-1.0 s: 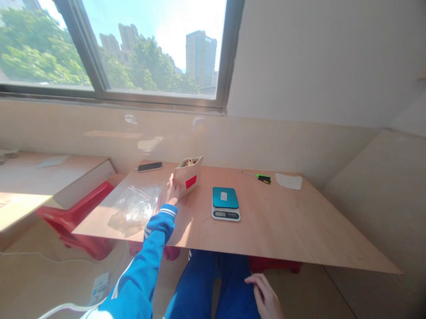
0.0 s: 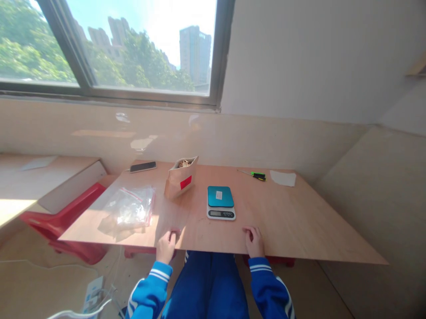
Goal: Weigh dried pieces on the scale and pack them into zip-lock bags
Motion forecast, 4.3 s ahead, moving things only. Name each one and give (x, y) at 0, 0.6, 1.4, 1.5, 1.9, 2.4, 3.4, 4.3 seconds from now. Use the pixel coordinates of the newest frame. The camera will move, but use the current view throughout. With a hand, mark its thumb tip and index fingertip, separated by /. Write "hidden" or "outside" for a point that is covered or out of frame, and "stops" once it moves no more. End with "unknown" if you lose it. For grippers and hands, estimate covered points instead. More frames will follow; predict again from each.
left hand: (172, 232)/(177, 232) (173, 235)/(178, 235) (176, 238)/(181, 238) stops
right hand: (248, 231)/(242, 231) (247, 232)/(242, 232) (184, 162)/(187, 162) (183, 163)/(186, 162) (188, 156)/(190, 158) (181, 160)/(184, 161) (212, 166)/(212, 168) (180, 172)/(185, 167)

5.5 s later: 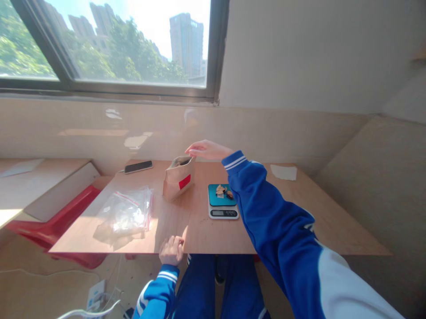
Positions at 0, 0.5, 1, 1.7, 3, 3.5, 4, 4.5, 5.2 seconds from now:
brown paper pouch with red label: (179, 178) (179, 178) (179, 178) (179, 178) (179, 178) (179, 178) (179, 178) (175, 187) (199, 196)
left hand: (178, 241)/(181, 242) (177, 242)/(182, 242) (177, 241)/(182, 242) (179, 241)/(182, 242) (177, 242)/(182, 243) (177, 242)/(182, 243) (177, 242)/(183, 243) (178, 243)/(184, 242) (195, 217)/(204, 202)

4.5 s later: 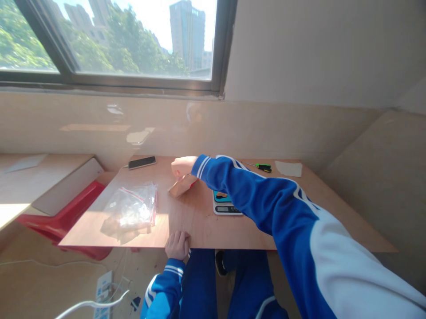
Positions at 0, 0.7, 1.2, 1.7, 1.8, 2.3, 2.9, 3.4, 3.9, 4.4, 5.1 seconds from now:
brown paper pouch with red label: (182, 183) (204, 192) (196, 185) (195, 187) (193, 186) (194, 179) (179, 168) stops
bunch of dried brown pieces: (222, 195) (222, 195) (222, 195) (222, 195) (223, 194) (227, 187) (229, 189) (222, 191) (225, 189) stops
small dried brown piece: hidden hidden hidden hidden hidden hidden hidden hidden (240, 185) (250, 187) (262, 205)
left hand: (183, 238)/(189, 237) (200, 213)/(209, 198) (188, 199)/(194, 187) (189, 200)/(194, 188) (188, 199)/(194, 187) (183, 186)/(184, 180) (173, 172)/(169, 167) (171, 179)/(163, 173) (184, 232)/(188, 226) (169, 240)/(175, 235) (148, 237)/(153, 223)
right hand: (176, 179)/(177, 177) (232, 173)/(229, 178) unknown

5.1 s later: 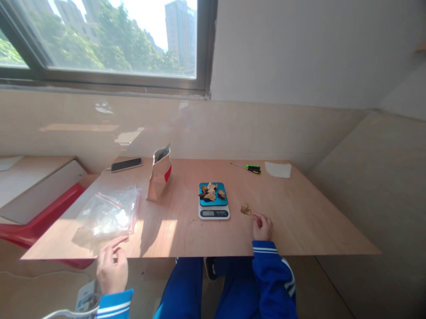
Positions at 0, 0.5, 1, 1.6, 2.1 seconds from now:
clear zip-lock bag with red seal: (112, 213) (115, 207) (131, 208) (155, 209) (156, 213)
clear zip-lock bag with red seal: hidden hidden hidden (153, 213) (151, 222)
left hand: (121, 247)/(128, 232) (128, 209)/(120, 204) unknown
right hand: (255, 218)/(252, 214) (255, 218)/(252, 215) (210, 223)/(203, 224) (171, 213)/(172, 211) (170, 217)/(163, 218)

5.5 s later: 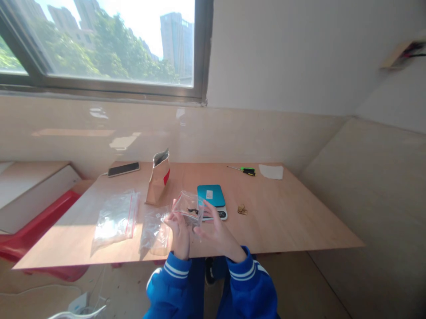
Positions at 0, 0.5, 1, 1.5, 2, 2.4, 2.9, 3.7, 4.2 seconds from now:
bunch of dried brown pieces: (192, 213) (204, 234) (202, 245) (205, 250) (209, 250) (208, 249) (208, 254) stops
clear zip-lock bag with red seal: (189, 211) (205, 228) (201, 239) (205, 243) (209, 242) (207, 242) (208, 245) stops
left hand: (178, 214)/(176, 205) (186, 217)/(186, 217) (174, 223)/(178, 228) (177, 226)/(178, 227) (179, 226)/(181, 230) (185, 228)/(182, 230) (183, 230)/(180, 232) (183, 233)/(185, 231) (190, 232)/(188, 232)
right hand: (197, 226)/(204, 200) (226, 223)/(222, 218) (228, 222)/(223, 223) (236, 222)/(228, 226) (240, 222)/(232, 227) (228, 224)/(224, 222) (234, 227)/(227, 225) (234, 230)/(228, 225) (225, 228)/(221, 227)

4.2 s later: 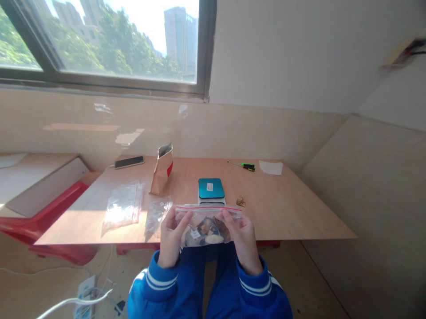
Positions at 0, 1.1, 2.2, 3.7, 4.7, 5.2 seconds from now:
left hand: (191, 212)/(189, 213) (192, 216)/(192, 214) (191, 222)/(195, 217) (201, 219)/(201, 219) (201, 217)/(203, 218) (191, 210)/(200, 219)
right hand: (222, 210)/(218, 210) (217, 215)/(216, 212) (215, 221)/(211, 218) (211, 219)/(209, 212) (204, 217)/(204, 214) (224, 211)/(219, 218)

